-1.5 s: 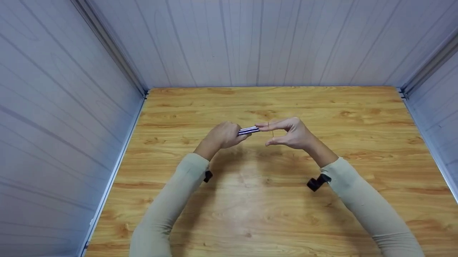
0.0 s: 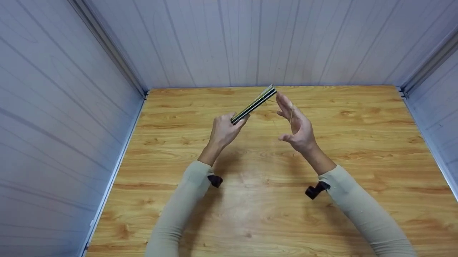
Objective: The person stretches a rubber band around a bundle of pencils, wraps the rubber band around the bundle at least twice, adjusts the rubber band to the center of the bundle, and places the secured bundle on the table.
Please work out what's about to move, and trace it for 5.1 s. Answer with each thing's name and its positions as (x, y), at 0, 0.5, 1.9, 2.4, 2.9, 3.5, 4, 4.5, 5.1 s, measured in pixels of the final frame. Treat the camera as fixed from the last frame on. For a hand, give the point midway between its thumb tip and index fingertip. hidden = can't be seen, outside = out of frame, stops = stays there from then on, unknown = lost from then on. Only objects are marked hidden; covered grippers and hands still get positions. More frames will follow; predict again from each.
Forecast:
bundle of striped pencils: (250, 108) (257, 115) (260, 134) (251, 126) (252, 111) (250, 102) (253, 106) (257, 120) (259, 125)
yellow rubber band: (291, 114) (285, 118) (278, 124) (273, 132) (270, 124) (280, 112) (290, 114) (285, 121) (280, 124)
left hand: (240, 120) (243, 125) (246, 138) (240, 131) (240, 122) (239, 116) (236, 116) (240, 126) (240, 130)
right hand: (280, 113) (281, 111) (267, 122) (264, 133) (262, 129) (278, 118) (284, 112) (282, 115) (274, 124)

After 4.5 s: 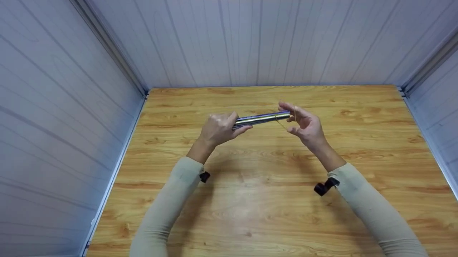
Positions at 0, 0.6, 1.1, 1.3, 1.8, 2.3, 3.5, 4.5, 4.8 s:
bundle of striped pencils: (258, 119) (260, 124) (261, 127) (261, 127) (259, 128) (261, 128) (265, 128) (271, 130) (271, 128)
yellow rubber band: (286, 120) (280, 123) (278, 127) (278, 127) (275, 127) (277, 128) stops
left hand: (240, 125) (241, 129) (243, 131) (242, 131) (241, 132) (243, 133) (248, 133) (257, 129) (257, 127)
right hand: (282, 114) (275, 123) (276, 125) (276, 125) (280, 126) (277, 128) stops

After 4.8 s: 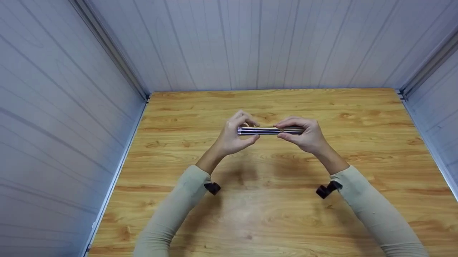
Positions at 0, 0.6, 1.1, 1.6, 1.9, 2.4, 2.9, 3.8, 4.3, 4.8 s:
yellow rubber band: (279, 131) (278, 129) (278, 133) (278, 131) (278, 131) (278, 134) (277, 133) (274, 135) (271, 135) (267, 131)

